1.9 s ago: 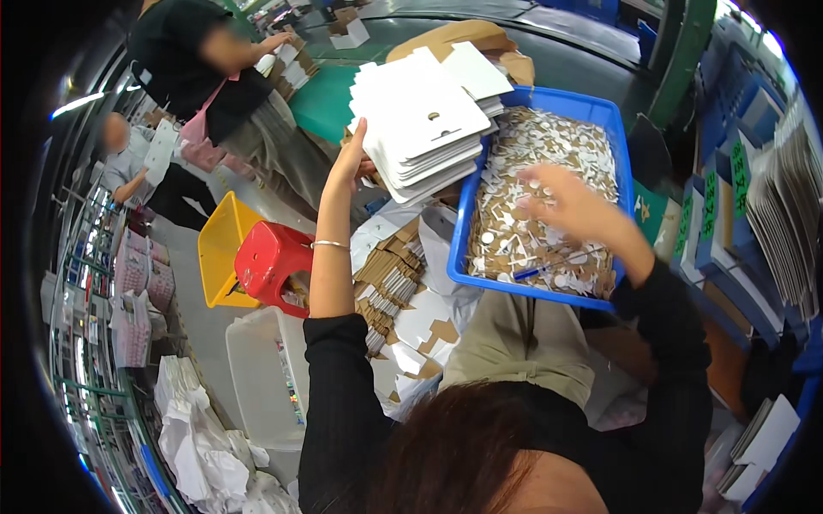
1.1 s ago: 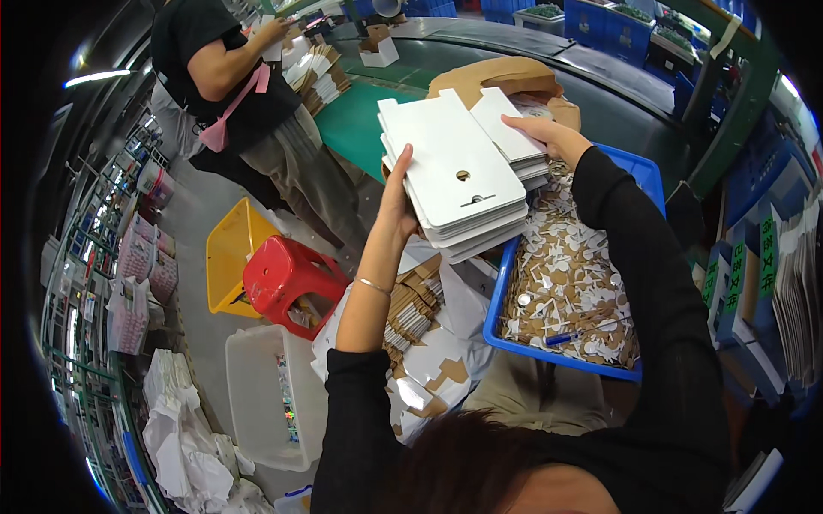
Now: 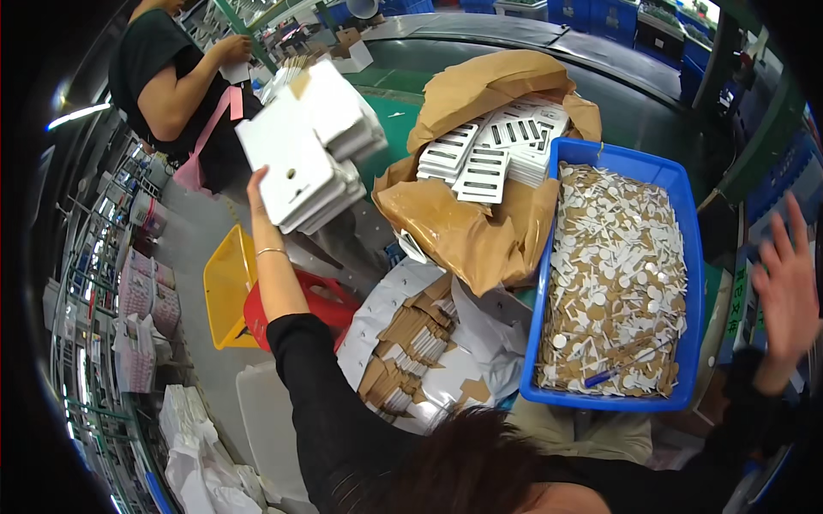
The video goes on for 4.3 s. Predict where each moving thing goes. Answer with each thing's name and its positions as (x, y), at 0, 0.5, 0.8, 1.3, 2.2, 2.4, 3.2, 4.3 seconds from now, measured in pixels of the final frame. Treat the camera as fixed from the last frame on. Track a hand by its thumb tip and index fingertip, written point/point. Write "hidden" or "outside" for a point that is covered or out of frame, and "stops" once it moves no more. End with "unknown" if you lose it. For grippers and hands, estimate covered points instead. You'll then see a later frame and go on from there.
thick stack of punched white cardboard blanks: (309, 144) (371, 132) (388, 122) (383, 126) stops
left hand: (265, 173)/(278, 168) (346, 137)/(350, 148) (361, 127)/(359, 133) (364, 123)/(347, 126) (794, 282)/(816, 226) unknown

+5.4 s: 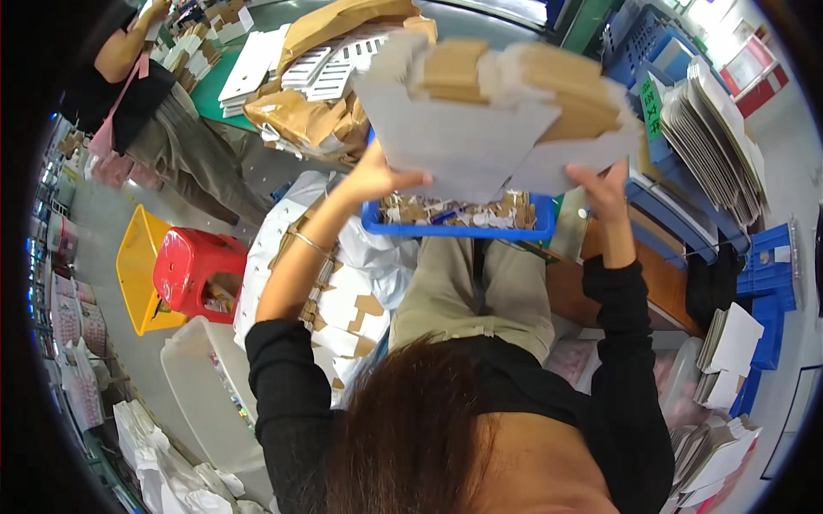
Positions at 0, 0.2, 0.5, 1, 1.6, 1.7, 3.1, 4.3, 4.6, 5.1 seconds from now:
thick stack of unpunched white cardboard blanks: (495, 122) (507, 118) (503, 101) (469, 60) (515, 68) stops
thin batch of white cardboard blanks: hidden hidden hidden hidden hidden hidden (508, 136) (514, 131) (490, 122) (345, 135)
left hand: (428, 186)/(422, 135) (417, 168)/(425, 131) (450, 151)/(429, 112) (425, 52)/(413, 68) (419, 55)/(394, 51) (419, 54)/(394, 49) (460, 180)/(435, 137) (450, 179)/(438, 149) (427, 169)/(418, 144) (319, 179)/(312, 170)
right hand: (569, 169)/(588, 129) (563, 174)/(581, 134) (565, 155)/(581, 124) (495, 41)/(515, 43) (482, 130)/(514, 87) (490, 143)/(522, 100) (550, 179)/(581, 158) (566, 182)/(586, 169) (569, 152)/(578, 132) (464, 213)/(455, 200)

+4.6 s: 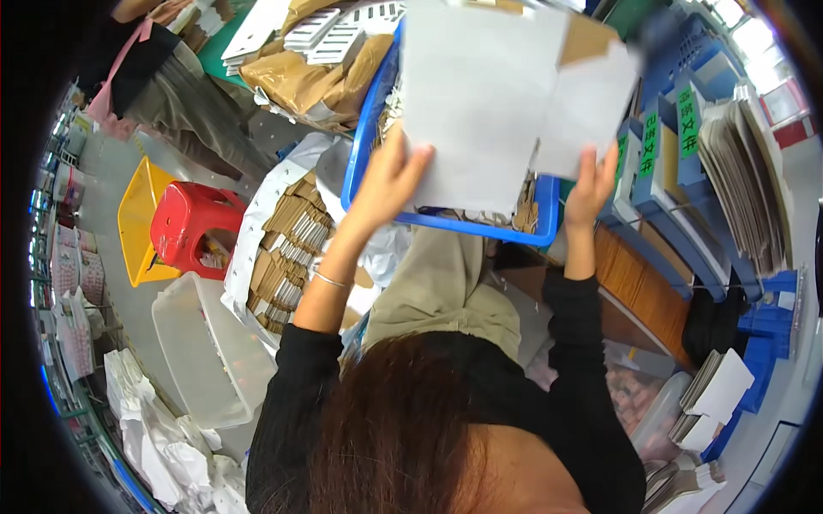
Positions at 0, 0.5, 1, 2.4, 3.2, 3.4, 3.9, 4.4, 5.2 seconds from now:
blue-handled screwdriver: hidden (438, 198) (572, 209) (499, 195) (512, 233) (492, 226) (573, 231) (541, 232) (504, 233)
thin batch of white cardboard blanks: (502, 103) (337, 100) (442, 102) (454, 124) (451, 127) (455, 127) (466, 126) (528, 170) (337, 61)
left hand: (421, 147)/(416, 118) (300, 150)/(295, 139) (398, 147)/(393, 132) (416, 156)/(408, 144) (414, 156)/(406, 143) (418, 155)/(412, 143) (399, 153)/(402, 142) (428, 189)/(441, 166) (279, 123)/(283, 114)
right hand: (589, 151)/(603, 130) (459, 200)/(451, 184) (556, 213)/(555, 213) (503, 203)/(498, 213) (516, 236)/(513, 253) (485, 227)/(484, 233) (553, 298)/(546, 274) (498, 239)/(502, 212) (504, 227)/(498, 202)

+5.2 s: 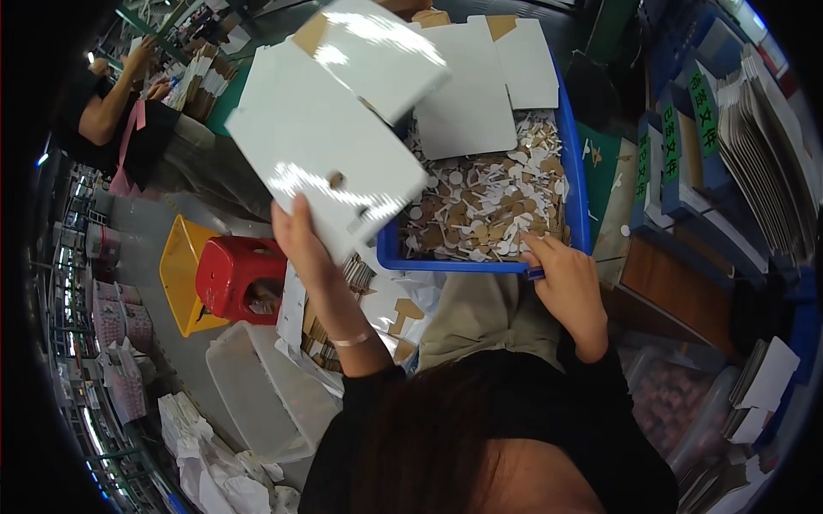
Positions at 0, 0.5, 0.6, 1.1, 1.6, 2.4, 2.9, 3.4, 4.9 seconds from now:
blue-handled screwdriver: (536, 272) (539, 280) (535, 281) (537, 284) (534, 284) (641, 233) (634, 223) (657, 172) (618, 340)
thin batch of white cardboard blanks: (341, 128) (346, 95) (339, 112) stops
thin batch of white cardboard blanks: hidden hidden hidden hidden (475, 76) (529, 196) (526, 183) (517, 150) (500, 153)
left hand: (301, 196)/(303, 184) (305, 105)/(285, 118) (339, 74)/(311, 78) (445, 73)/(419, 81) (445, 64)/(412, 51) (456, 231)/(425, 186) (442, 218)/(424, 177) (481, 202)/(456, 170) (493, 199)/(460, 170)
right hand: (538, 260)/(529, 236) (536, 261)/(533, 245) (533, 263)/(530, 247) (531, 268)/(530, 259) (532, 267)/(530, 258) (616, 211)/(625, 187) (614, 203)/(620, 186) (655, 151)/(658, 141) (665, 429)/(618, 409)

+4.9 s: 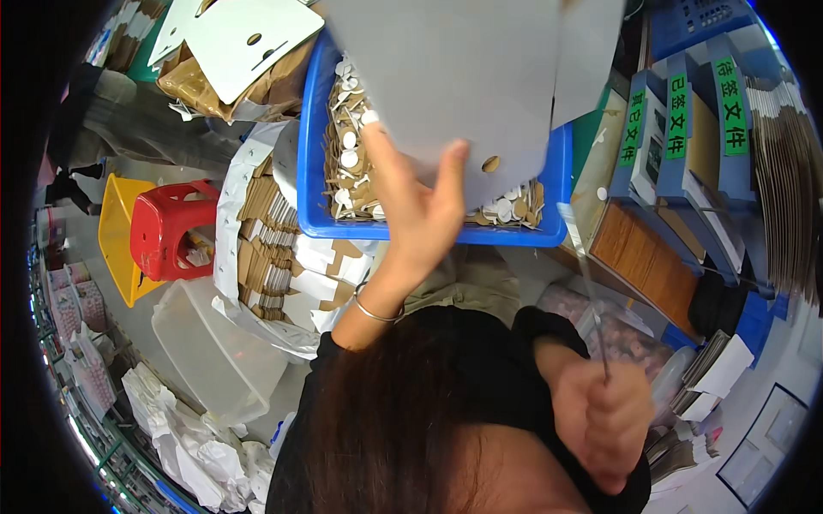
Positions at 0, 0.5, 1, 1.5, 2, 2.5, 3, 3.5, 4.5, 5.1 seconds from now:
blue-handled screwdriver: (602, 353) (558, 262) (505, 250) (479, 243) (539, 177) (591, 226) (605, 281) (538, 259) (626, 314) (627, 330)
thin batch of white cardboard blanks: (476, 84) (455, 160) (452, 144) (448, 152) (271, 166) (461, 90) (471, 105) (473, 109) outside (251, 16)
left hand: (458, 144)/(415, 101) (386, 164)/(415, 147) (409, 185)/(443, 163) (396, 164)/(421, 139) (331, 164)/(372, 127) (396, 113)/(375, 92) (433, 109)/(399, 89) (435, 121)/(397, 100) (211, 13)/(203, 30) outside
right hand: (638, 465)/(593, 434) (487, 259)/(510, 223) (449, 262)/(456, 221) (450, 231)/(461, 215) (544, 178)/(552, 175) (582, 216)/(576, 213) (680, 344)/(628, 331) (587, 295)/(551, 291) (679, 363)/(636, 355) (673, 373)/(632, 362)

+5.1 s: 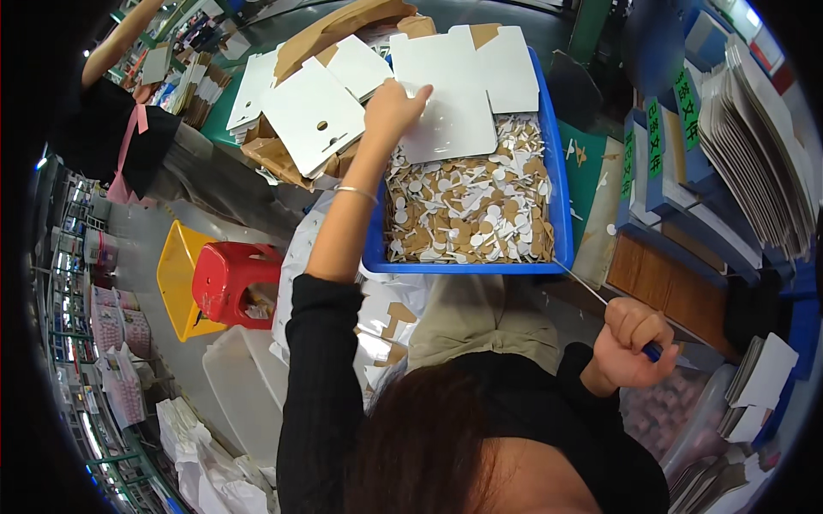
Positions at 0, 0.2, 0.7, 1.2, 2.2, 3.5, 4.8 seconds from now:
blue-handled screwdriver: (622, 321) (624, 323) (619, 320) (627, 331) (616, 234) (545, 279) (610, 340)
thin batch of white cardboard blanks: hidden hidden hidden (458, 83) (504, 185) (492, 161) (484, 163)
left hand: (420, 92)/(394, 95) (424, 95)/(401, 95) (427, 95)/(408, 91) (423, 80)/(399, 82) (447, 220)/(425, 189) (466, 178)/(442, 172) (453, 172)/(434, 165)
right hand: (674, 350)/(637, 353) (674, 356)/(636, 358) (667, 348)/(629, 351) (663, 342)/(625, 344) (617, 197)/(620, 169) (585, 329)/(551, 313) (652, 440)/(614, 392)

